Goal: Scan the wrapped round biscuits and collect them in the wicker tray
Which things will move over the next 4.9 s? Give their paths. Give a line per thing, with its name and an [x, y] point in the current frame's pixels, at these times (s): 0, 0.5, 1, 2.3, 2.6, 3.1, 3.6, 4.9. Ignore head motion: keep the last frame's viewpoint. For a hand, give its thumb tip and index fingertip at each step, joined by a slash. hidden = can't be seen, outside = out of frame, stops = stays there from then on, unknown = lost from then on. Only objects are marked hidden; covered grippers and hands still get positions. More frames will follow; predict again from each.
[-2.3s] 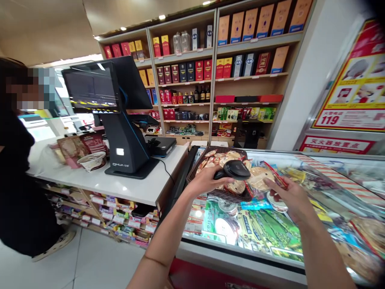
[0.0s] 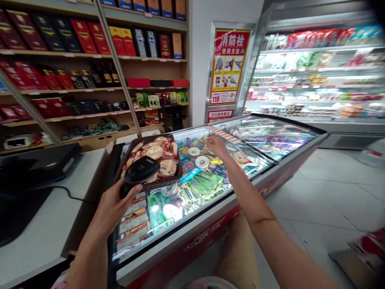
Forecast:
black handheld barcode scanner: [140, 172] [169, 162] hidden [110, 180] [128, 171] [157, 163] [153, 169] [110, 180]
wrapped round biscuit pack: [233, 175] [230, 172] [201, 161] [153, 142] hidden hidden hidden hidden
wrapped round biscuit pack: [242, 157] [242, 157] [242, 157] [242, 157] [242, 157] [235, 154] [202, 154] [153, 144]
left hand: [139, 186]/[135, 190] [170, 174]/[166, 173] unknown
right hand: [206, 143]/[206, 143] [227, 178]/[233, 170] [201, 159]/[204, 153] [164, 137]/[166, 135] [201, 144]/[201, 142] [232, 160]/[240, 158] [200, 159]/[204, 155] [153, 137]/[163, 130]

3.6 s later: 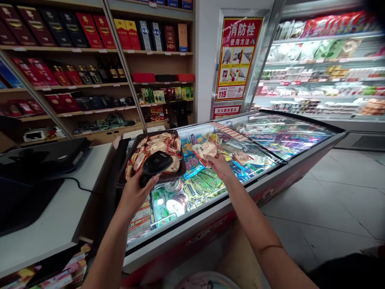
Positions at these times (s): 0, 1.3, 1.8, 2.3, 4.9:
black handheld barcode scanner: [156, 165] [85, 181] [149, 159] [189, 157] [156, 158]
wrapped round biscuit pack: [206, 150] [157, 139] hidden hidden hidden
wrapped round biscuit pack: [243, 158] [243, 158] [243, 158] [226, 160] [174, 163]
left hand: [158, 176]/[155, 177] [117, 186]/[117, 192] [151, 172]/[146, 178] [175, 169]/[170, 171] [161, 170]/[155, 166]
right hand: [204, 156]/[208, 152] [156, 133]/[166, 126] [222, 147]/[227, 143] [224, 155]/[229, 157] [180, 159]/[179, 157]

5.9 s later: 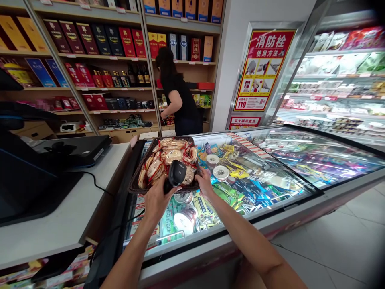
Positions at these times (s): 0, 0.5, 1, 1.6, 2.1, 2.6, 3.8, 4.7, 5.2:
black handheld barcode scanner: [175, 174] [180, 176] [197, 192] [189, 208] stops
left hand: [177, 186]/[170, 178] [180, 188]/[174, 178] [193, 204]/[190, 192] [193, 222]/[187, 199] [172, 170]/[156, 138] [170, 177]/[159, 145] [170, 156]/[167, 163] [162, 138]/[158, 157] [161, 140]/[163, 160]
right hand: [195, 177]/[195, 166] [198, 171]/[200, 164] [205, 165]/[206, 165] [206, 164]/[211, 157] [182, 169]/[200, 132] [187, 170]/[197, 140] [190, 150]/[191, 150] [190, 134]/[192, 150] [190, 139]/[190, 160]

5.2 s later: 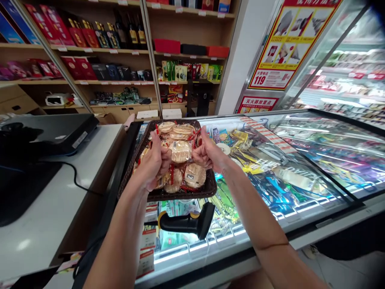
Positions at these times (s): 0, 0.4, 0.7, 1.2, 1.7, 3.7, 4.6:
black handheld barcode scanner: [194, 222] [194, 222] [194, 222] [194, 222] [194, 222] [171, 132] [189, 148]
wrapped round biscuit pack: hidden hidden hidden hidden [192, 146] [250, 147] hidden
left hand: [158, 130]/[161, 160] [139, 125]/[146, 156] [151, 127]/[153, 157] [212, 178]/[186, 190] [195, 235]/[195, 215] [179, 147]/[170, 145] [191, 163]/[189, 150]
right hand: [202, 127]/[201, 159] [201, 130]/[202, 156] [204, 129]/[203, 155] [184, 143]/[195, 149] [192, 142]/[197, 135] [228, 130]/[233, 131] [231, 140]/[225, 137]

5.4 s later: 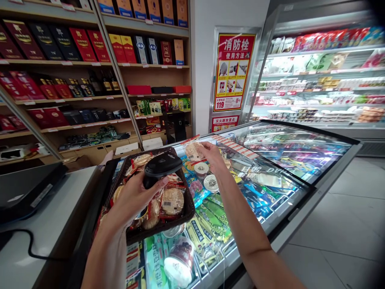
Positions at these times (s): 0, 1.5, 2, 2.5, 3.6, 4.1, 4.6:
black handheld barcode scanner: [161, 168] [144, 167] [147, 168] [152, 168] [148, 169] [150, 169] [157, 172]
wrapped round biscuit pack: [194, 150] [221, 162] [221, 162] [221, 162] hidden hidden hidden
wrapped round biscuit pack: hidden [170, 176] [177, 170] [185, 165] hidden [222, 162] hidden
wrapped round biscuit pack: [173, 201] [173, 201] [173, 201] [173, 201] [173, 201] [178, 196] [195, 166]
left hand: [169, 179]/[160, 185] [153, 178]/[146, 180] [157, 178]/[149, 176] [159, 180]/[152, 179] [156, 178]/[146, 179] [157, 180]/[150, 175] [162, 185]/[157, 183]
right hand: [196, 147]/[197, 146] [176, 167]/[181, 166] unknown

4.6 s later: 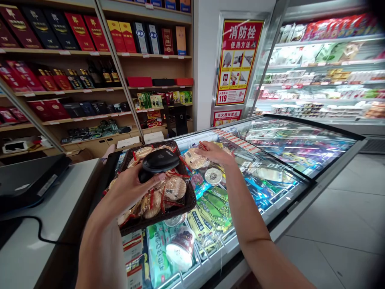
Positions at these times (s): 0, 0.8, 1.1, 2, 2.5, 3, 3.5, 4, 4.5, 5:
black handheld barcode scanner: [159, 163] [153, 161] [151, 160] [170, 164] [151, 160] [136, 160] [145, 161] [166, 163] [140, 158] [148, 160]
wrapped round biscuit pack: [196, 158] [214, 165] [218, 162] hidden hidden hidden hidden hidden hidden hidden
wrapped round biscuit pack: [174, 189] [174, 189] [175, 188] [196, 158] [209, 164] [218, 169] hidden hidden hidden hidden
wrapped round biscuit pack: hidden hidden hidden hidden [171, 172] [168, 174] [179, 163] [198, 157] [205, 164] [212, 170]
wrapped round biscuit pack: hidden hidden hidden hidden [170, 196] [170, 196] [170, 196] [170, 196] [170, 196] [175, 187]
left hand: [164, 176]/[158, 174] [161, 173]/[153, 175] [157, 173]/[151, 174] [177, 175]/[167, 178] [158, 172]/[149, 175] [146, 170]/[138, 172] [154, 171]/[147, 172] [172, 175]/[159, 181] [149, 171]/[138, 179] [154, 171]/[145, 175]
right hand: [195, 151]/[201, 153] [214, 154]/[218, 151] [176, 177]/[181, 176] [196, 153]/[201, 154] unknown

